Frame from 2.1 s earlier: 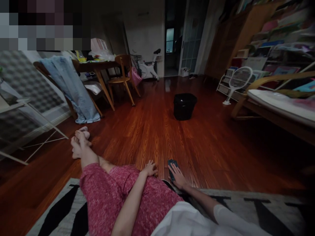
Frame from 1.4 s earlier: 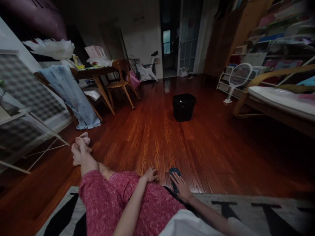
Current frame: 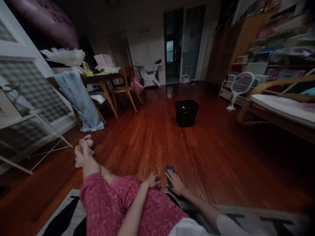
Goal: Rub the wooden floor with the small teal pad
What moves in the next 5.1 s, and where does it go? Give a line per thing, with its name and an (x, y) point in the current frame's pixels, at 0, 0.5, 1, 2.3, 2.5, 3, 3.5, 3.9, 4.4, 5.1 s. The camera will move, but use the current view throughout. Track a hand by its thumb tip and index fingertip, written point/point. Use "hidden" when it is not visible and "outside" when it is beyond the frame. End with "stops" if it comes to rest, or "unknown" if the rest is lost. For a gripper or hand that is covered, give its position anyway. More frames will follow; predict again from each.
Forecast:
small teal cleaning pad: (170, 175) (170, 174) (174, 185) (170, 177) (165, 170) (183, 192) (174, 168) (189, 189) (179, 166) (194, 184)
right hand: (165, 185)/(164, 173) (166, 184)/(164, 173) (174, 200)/(168, 183) (168, 189)/(164, 177) (162, 180)/(160, 170) (182, 204)/(176, 190) (170, 175)/(169, 167) (185, 199)/(182, 186) (174, 172)/(174, 163) (189, 194)/(187, 181)

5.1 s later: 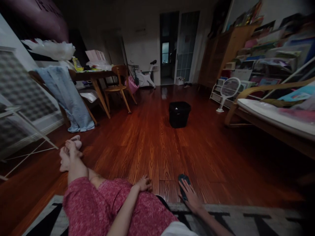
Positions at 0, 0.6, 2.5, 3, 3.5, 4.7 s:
small teal cleaning pad: (185, 185) (181, 173) (185, 175) (176, 184) (210, 182) (191, 177)
right hand: (180, 194)/(178, 182) (177, 180)/(176, 171) (178, 181)/(179, 170) (177, 193)/(171, 183) (201, 180)/(209, 174) (183, 182)/(186, 172)

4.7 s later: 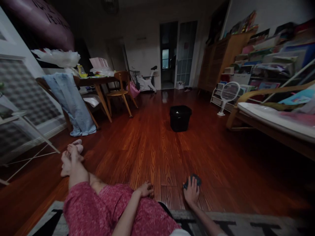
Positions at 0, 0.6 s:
small teal cleaning pad: (193, 182) (172, 172)
right hand: (185, 188)/(188, 177) (170, 178)/(168, 170)

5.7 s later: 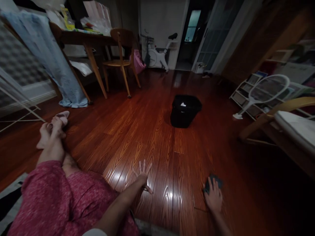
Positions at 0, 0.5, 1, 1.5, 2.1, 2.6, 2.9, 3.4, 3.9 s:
small teal cleaning pad: (213, 184) (220, 194) (218, 196) (246, 209) (267, 232) (269, 222) (256, 202) (237, 169) (232, 165)
right hand: (206, 187)/(209, 177) (211, 199)/(215, 187) (211, 200)/(214, 188) (231, 200)/(243, 201) (250, 216)/(267, 224) (250, 206)/(266, 212) (241, 194)/(255, 195) (225, 164)/(234, 163) (220, 160)/(228, 159)

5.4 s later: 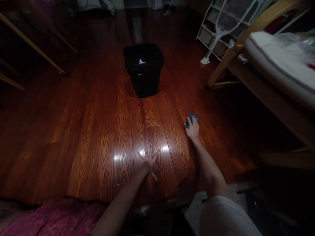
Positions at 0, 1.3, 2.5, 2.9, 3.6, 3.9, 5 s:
small teal cleaning pad: (192, 121) (177, 158) (177, 153) (143, 169) (141, 172) (177, 159) (165, 168)
left hand: (156, 184)/(157, 148) (155, 183)/(156, 149) (137, 188)/(143, 171) (125, 193)/(132, 174) (125, 191)/(131, 172) stops
right hand: (184, 123)/(186, 117) (171, 165)/(174, 152) (170, 159)/(173, 148) (137, 179)/(140, 163) (137, 182)/(136, 166) (168, 161)/(174, 151) (156, 172)/(161, 161)

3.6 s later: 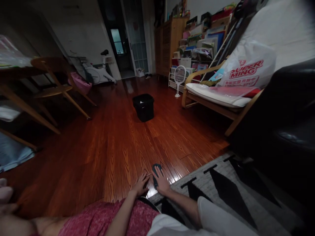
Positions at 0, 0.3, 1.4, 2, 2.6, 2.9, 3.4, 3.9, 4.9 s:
small teal cleaning pad: (157, 174) (181, 155) (175, 166) (187, 153) (162, 162) (190, 155) (152, 171) (185, 155) (153, 167)
left hand: (148, 191)/(150, 176) (148, 191)/(149, 177) (148, 190)/(149, 176) (149, 190)/(150, 176) (148, 190)/(149, 176) (148, 190)/(150, 175) (148, 189)/(149, 173) (147, 190)/(149, 172) (160, 177)/(156, 165)
right hand: (156, 184)/(152, 169) (175, 158)/(176, 150) (169, 171)/(170, 161) (182, 155)/(184, 149) (159, 168)/(157, 160) (183, 158)/(186, 151) (151, 180)/(147, 168) (179, 160)/(182, 151) (169, 158)/(166, 151)

